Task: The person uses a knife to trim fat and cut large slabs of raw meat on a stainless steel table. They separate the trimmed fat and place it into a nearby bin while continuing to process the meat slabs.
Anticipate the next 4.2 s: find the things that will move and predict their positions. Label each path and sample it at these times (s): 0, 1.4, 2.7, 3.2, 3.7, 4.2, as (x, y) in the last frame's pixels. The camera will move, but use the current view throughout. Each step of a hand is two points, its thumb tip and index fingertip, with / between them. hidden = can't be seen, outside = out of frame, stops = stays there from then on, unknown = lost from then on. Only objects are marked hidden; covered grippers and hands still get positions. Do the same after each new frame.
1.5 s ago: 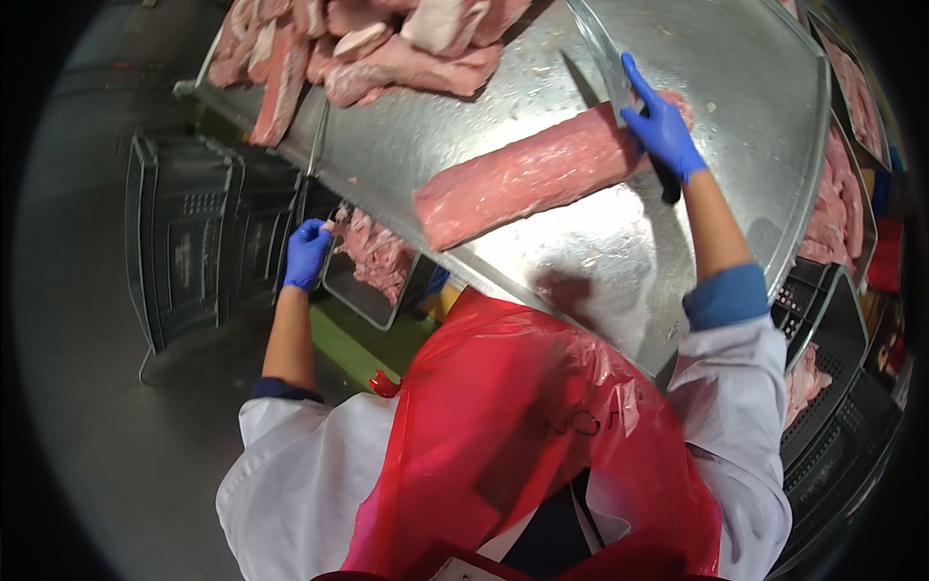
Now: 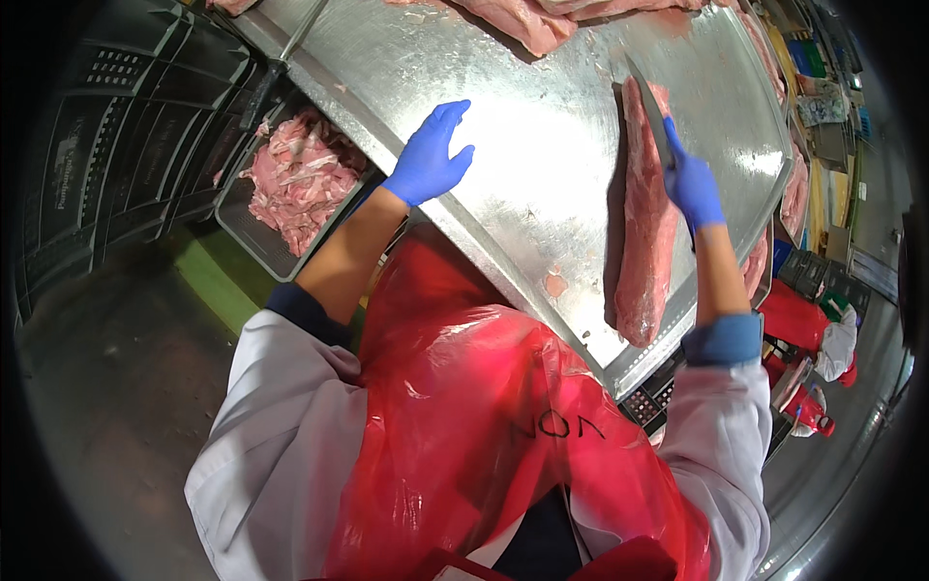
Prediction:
long knife with black handle: (658, 128) (656, 141) (704, 215) (645, 151) (651, 284) (648, 321)
long pork loin slab: (647, 211) (650, 212) (651, 231) (650, 229) (679, 225) (681, 252)
thin pink meat strip: hidden hidden hidden (626, 160) (660, 167) (623, 182)
left hand: (471, 150)/(467, 104) (624, 117)/(621, 123) (622, 149)/(606, 133) (634, 142)/(625, 146) (670, 131)/(666, 125) (601, 126)/(603, 108)
right hand: (671, 164)/(665, 115) (667, 178)/(663, 131) (693, 258)/(721, 216) (657, 205)/(651, 159) (659, 310)/(661, 265) (654, 360)/(663, 317)

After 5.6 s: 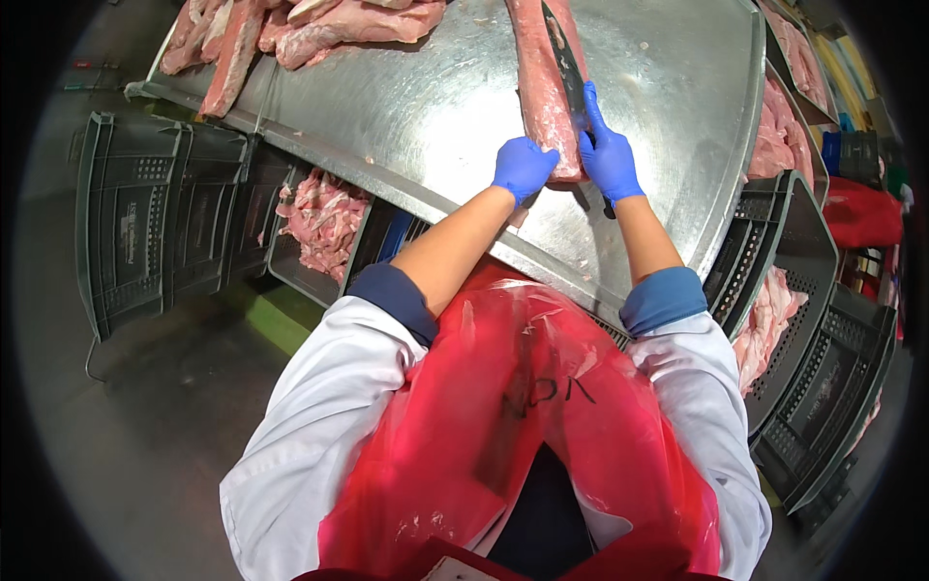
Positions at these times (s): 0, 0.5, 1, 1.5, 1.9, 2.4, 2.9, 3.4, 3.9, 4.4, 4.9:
long knife with black handle: (573, 87) (581, 204) (596, 252) (633, 171) (599, 243) (601, 244) (635, 242) (648, 326) (675, 215) (652, 137) (641, 156)
long pork loin slab: (546, 70) (550, 65) (561, 82) (566, 92) (570, 94) (570, 94) (572, 92) (582, 93) (578, 57) (562, 86) (554, 97)
short pink meat trimming: hidden hidden hidden (579, 194) (562, 197) (399, 151) hidden hidden hidden hidden hidden
left hand: (549, 157)/(538, 162) (543, 166)/(541, 170) (506, 159)/(508, 160) (584, 190)/(575, 193) (555, 187)/(552, 191) (388, 141)/(391, 135) (525, 84)/(556, 56) (579, 69)/(588, 68) (564, 77)/(589, 40) (555, 85)/(566, 64) (548, 110)/(566, 81)
right hand: (585, 134)/(589, 85) (598, 256)/(598, 202) (616, 305)/(613, 252) (637, 217)/(649, 171) (616, 305)/(614, 254) (614, 295)/(621, 250) (619, 293)/(653, 255) (607, 353)/(652, 344) (652, 244)/(692, 227) (634, 157)/(671, 143) (628, 178)/(659, 159)

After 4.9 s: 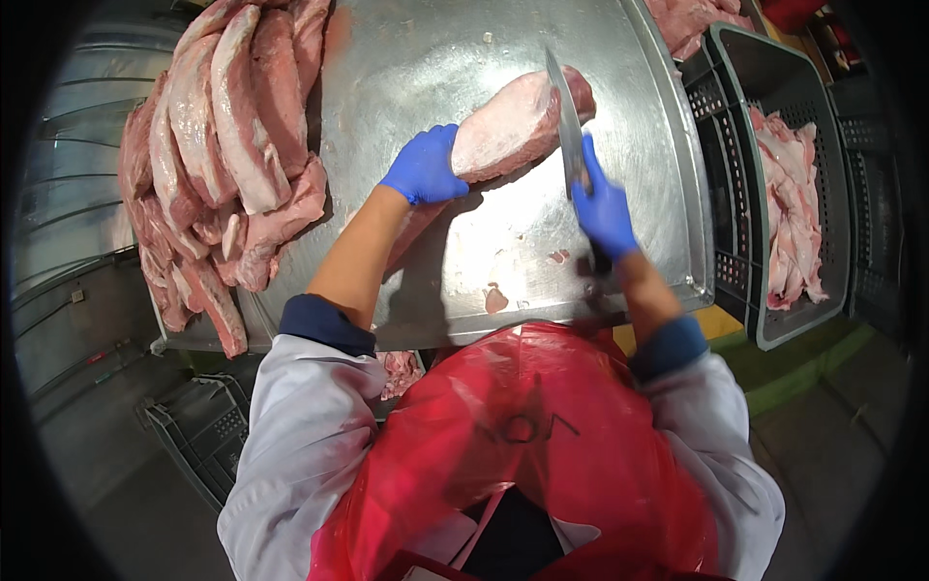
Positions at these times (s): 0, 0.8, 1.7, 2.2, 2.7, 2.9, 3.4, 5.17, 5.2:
long knife with black handle: (572, 148) (664, 160) (545, 181) (525, 109) (501, 175) (477, 175) (434, 184) (454, 260) (534, 286)
long pork loin slab: (462, 157) (460, 146) (443, 155) stops
long white fat strip: hidden hidden (509, 100) (534, 101) (538, 98) (519, 90) (504, 98) (544, 149) (515, 177)
left hand: (463, 182)/(457, 140) (560, 122)/(536, 111) (529, 102)/(519, 104) (569, 103)/(555, 101) (564, 99)/(549, 99) (562, 91)/(546, 90) (562, 80)/(534, 78) (446, 230)/(446, 203) (429, 224)/(424, 195)
right hand: (576, 180)/(589, 135) (655, 200)/(682, 155) (542, 196)/(541, 157) (563, 196)/(552, 188) (514, 226)/(520, 175) (491, 208)/(487, 164) (451, 226)/(446, 177) (509, 296)/(482, 262) (538, 300)/(513, 263)

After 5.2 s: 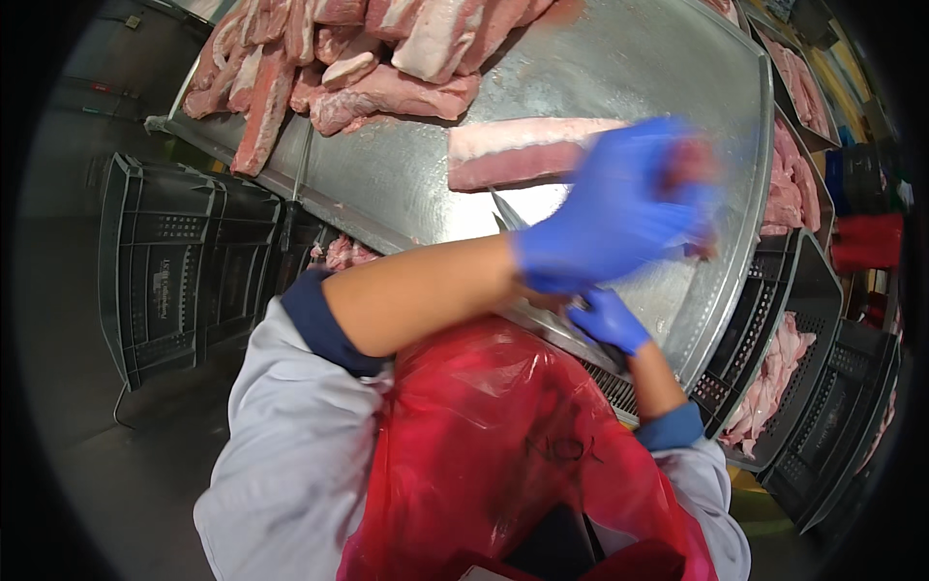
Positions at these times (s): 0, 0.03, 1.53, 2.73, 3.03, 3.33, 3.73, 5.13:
long knife with black handle: (525, 241) (575, 304) (599, 306) (810, 392) (717, 234) (677, 192) (635, 248) (659, 192)
long pork loin slab: (569, 150) (569, 150) (569, 150) (577, 139) (565, 172) (559, 178) (563, 179) (551, 173)
long white fat strip: (694, 211) (660, 213) (657, 255) (771, 396) (775, 389) stops
left hand: (686, 208)/(681, 194) (640, 196)/(636, 175) (389, 206)/(387, 199) (567, 171)/(587, 118) (558, 207)/(579, 150) (557, 213)/(582, 158) (565, 206)/(590, 153) (666, 175)/(662, 179)
right hand: (551, 299)/(547, 258) (572, 316)/(568, 276) (618, 342)/(620, 297) (784, 418)/(816, 404) (694, 264)/(732, 243) (663, 204)/(694, 185) (623, 272)/(656, 241) (649, 218)/(670, 190)

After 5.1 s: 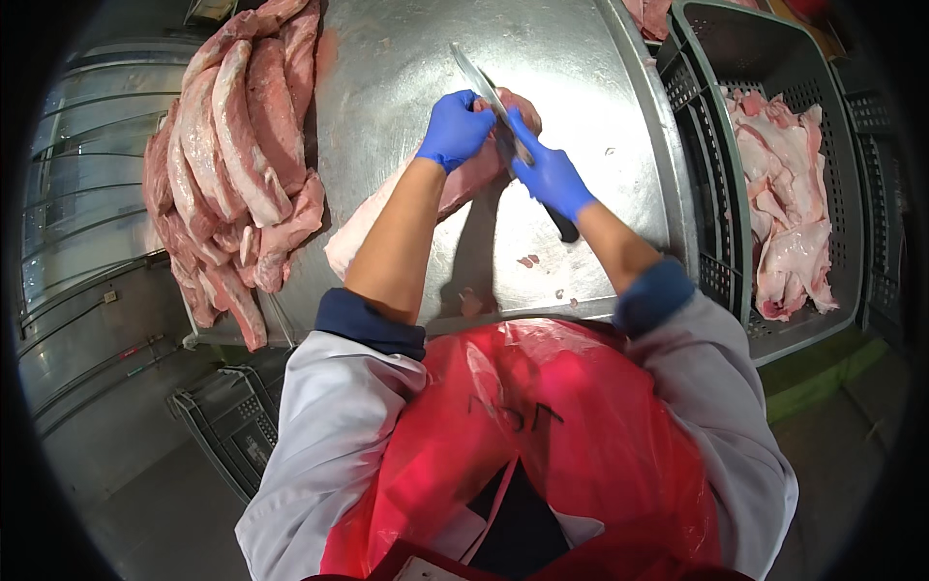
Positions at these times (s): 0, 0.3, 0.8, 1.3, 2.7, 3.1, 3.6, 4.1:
long knife with black handle: (505, 128) (501, 166) (473, 173) (456, 210) (380, 231) (367, 274) (365, 266) (372, 297)
long pork loin slab: (438, 183) (438, 183) (438, 183) (438, 183) (387, 202) (399, 179) stops
long strip of fat and lean meat: (483, 107) (465, 111) (450, 114) (433, 124) (295, 233) (315, 212) (330, 131) (281, 186)
left hand: (491, 111)/(491, 118) (466, 100)/(468, 104) (450, 76)/(454, 84) (414, 72)/(423, 88) (199, 119)/(198, 133) (282, 247)/(286, 249) (306, 278)/(311, 277) (98, 293)/(100, 273)
right hand: (516, 161)/(516, 115) (516, 194)/(510, 146) (476, 189)/(473, 140) (470, 235)/(461, 185) (383, 235)/(369, 196) (374, 281)/(363, 246) (348, 263)/(347, 242) (390, 314)/(367, 273)

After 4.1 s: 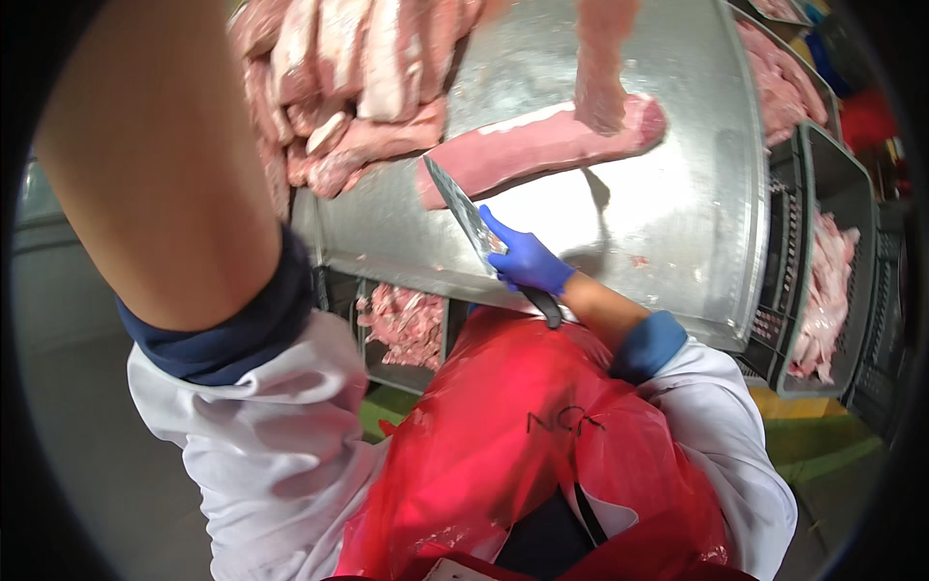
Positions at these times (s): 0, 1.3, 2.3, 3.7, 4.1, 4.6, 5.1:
long knife with black handle: (479, 232) (684, 249) (662, 219) (605, 256) (565, 228) (640, 239) (696, 243)
long strip of fat and lean meat: (602, 58) (613, 221) (594, 269) (546, 280) (551, 288) (494, 258) (500, 232)
lean pink meat piece: hidden hidden (655, 173) (651, 155) stops
thin pink meat slice: hidden hidden hidden hidden (553, 198) (619, 212) (676, 208)
left hand: outside (634, 235)/(630, 226) (601, 278)/(598, 272) (569, 280)/(567, 273) (578, 291)/(576, 286) (510, 259)/(506, 257) (534, 226)/(527, 222)
right hand: (493, 257)/(484, 207) (698, 299)/(701, 264) (679, 258)/(677, 224) (644, 288)/(631, 257) (603, 253)/(587, 225) (657, 255)/(645, 223) (712, 266)/(699, 263)

